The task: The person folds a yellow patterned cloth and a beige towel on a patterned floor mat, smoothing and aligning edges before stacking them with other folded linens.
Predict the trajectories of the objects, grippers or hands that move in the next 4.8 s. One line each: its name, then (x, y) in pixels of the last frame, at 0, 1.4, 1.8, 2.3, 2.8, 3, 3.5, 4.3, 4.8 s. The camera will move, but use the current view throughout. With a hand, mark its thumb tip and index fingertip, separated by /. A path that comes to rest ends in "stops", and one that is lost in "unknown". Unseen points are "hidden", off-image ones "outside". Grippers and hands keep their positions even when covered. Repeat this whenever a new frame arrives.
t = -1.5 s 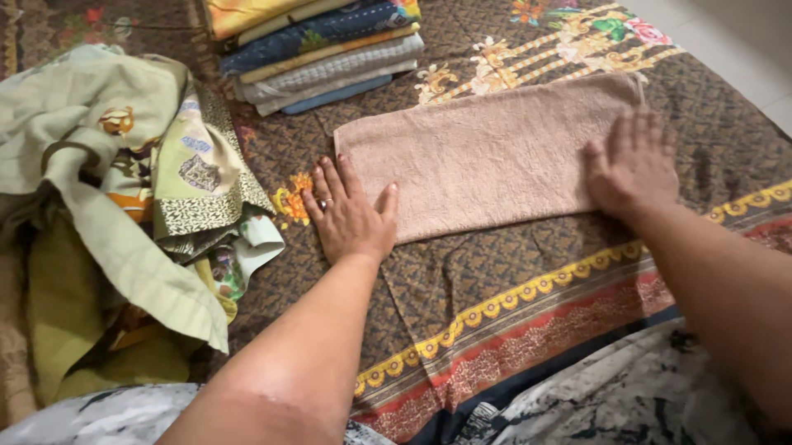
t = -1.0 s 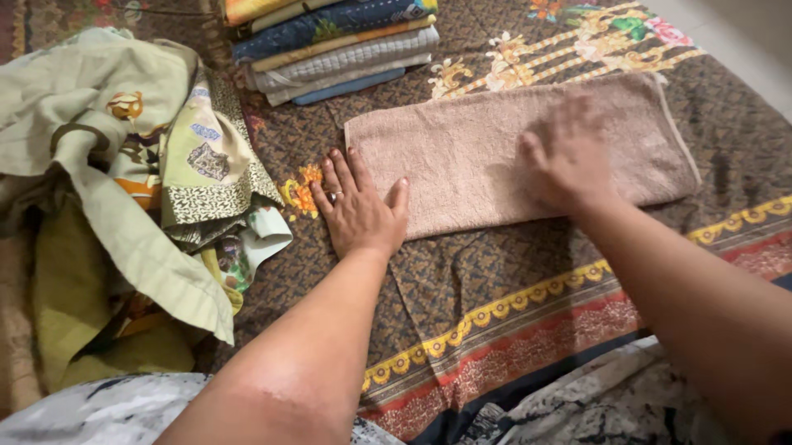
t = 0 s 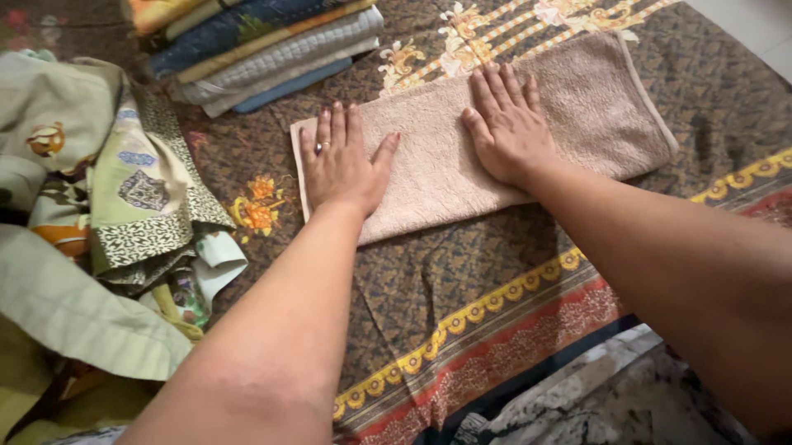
beige towel: (483, 141) (483, 141) (483, 141) (496, 149) (487, 148) (449, 169) (443, 183) (411, 143) (420, 211)
left hand: (398, 135)/(352, 102) (397, 141)/(352, 110) (435, 110)/(408, 76) (496, 106)/(465, 94) (477, 86)/(463, 92) (429, 53)/(427, 66) (328, 75)/(302, 43) (348, 198)/(346, 167) (378, 268)/(371, 263)
right hand: (467, 110)/(478, 69) (502, 142)/(500, 142) (517, 192)/(511, 194) (486, 189)/(487, 186) (490, 180)/(488, 173) (525, 170)/(503, 139) (545, 84)/(573, 27) (512, 177)/(500, 151) (510, 247)/(501, 232)

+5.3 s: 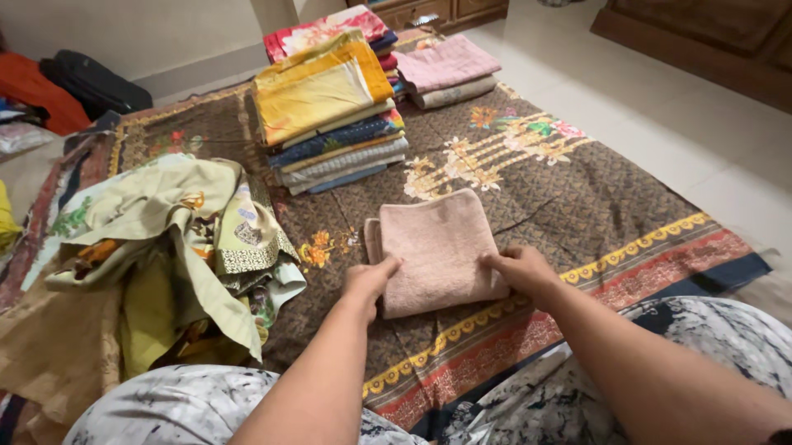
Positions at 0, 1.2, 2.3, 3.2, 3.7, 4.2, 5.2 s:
left hand: (400, 263)/(392, 273) (394, 271)/(378, 275) (465, 285)/(409, 233) (473, 289)/(418, 232) (481, 303)/(489, 279) (489, 331)/(499, 279) (488, 339)/(494, 291)
right hand: (486, 260)/(490, 266) (478, 247)/(491, 241) (457, 243)/(470, 217) (430, 218)/(439, 191) (421, 252)/(398, 239) (396, 242)/(373, 220) (363, 251)/(357, 214)

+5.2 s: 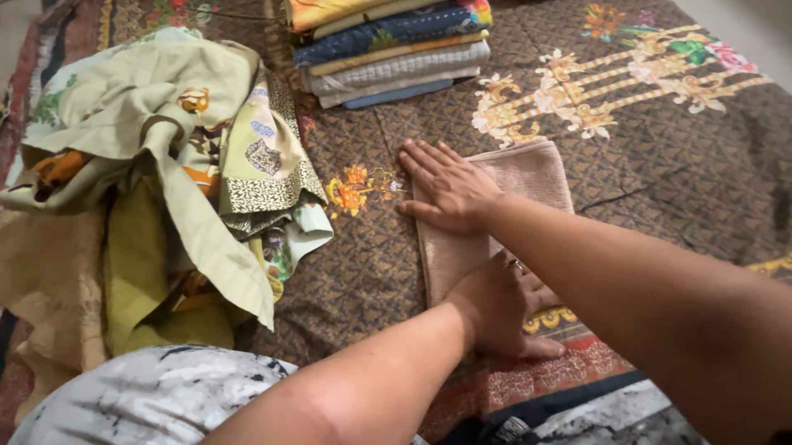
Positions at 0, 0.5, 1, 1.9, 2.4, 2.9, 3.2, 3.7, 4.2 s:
beige towel: (497, 225) (497, 225) (497, 225) (497, 225) (550, 225) (553, 225) (516, 232) (508, 234) (508, 234)
left hand: (556, 359)/(572, 294) (556, 355)/(576, 285) (556, 352)/(576, 276) (537, 264)/(544, 245) (547, 163)/(525, 152) (500, 123)/(488, 134) (457, 171)/(444, 155) (450, 172)/(451, 146) (505, 212)/(480, 168)
right hand: (404, 209)/(402, 155) (442, 223)/(429, 167) (498, 168)/(522, 127) (559, 232)/(565, 246) (615, 173)/(603, 171) (479, 251)/(482, 225) (444, 272)/(460, 237) (495, 219)/(493, 210) (510, 215)/(523, 175)

